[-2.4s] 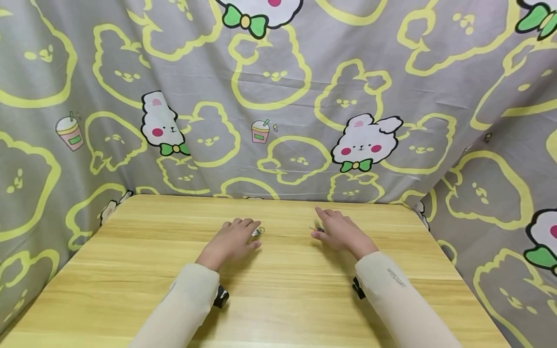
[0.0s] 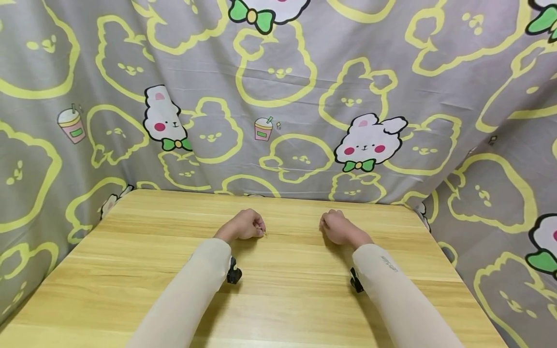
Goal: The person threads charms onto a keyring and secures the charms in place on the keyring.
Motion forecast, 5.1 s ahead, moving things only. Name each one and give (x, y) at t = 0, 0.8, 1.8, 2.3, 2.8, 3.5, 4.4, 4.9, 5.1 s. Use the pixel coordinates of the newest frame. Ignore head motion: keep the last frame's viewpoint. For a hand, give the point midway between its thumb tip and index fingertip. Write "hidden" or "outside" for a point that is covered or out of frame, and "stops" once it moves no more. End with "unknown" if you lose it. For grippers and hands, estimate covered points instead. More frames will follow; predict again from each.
metal keyring with small key: (261, 230) (262, 229) (284, 220) (285, 221) (285, 224) stops
left hand: (263, 235) (273, 223) (289, 212) stops
right hand: (322, 228) (307, 224) (293, 219) (293, 220) stops

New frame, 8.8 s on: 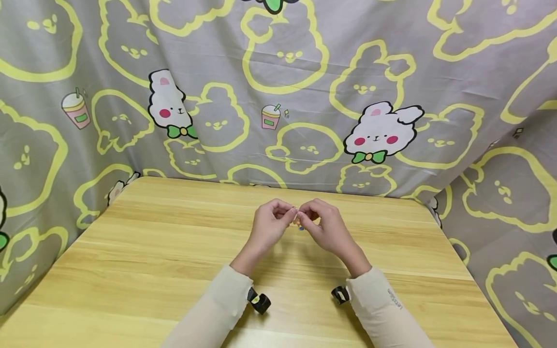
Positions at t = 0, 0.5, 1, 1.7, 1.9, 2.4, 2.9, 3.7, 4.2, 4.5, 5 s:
right hand: (299, 217) (298, 220) (297, 219) (297, 220) (297, 220) (299, 217) (301, 216) (298, 217) (298, 217) (298, 218) (297, 228)

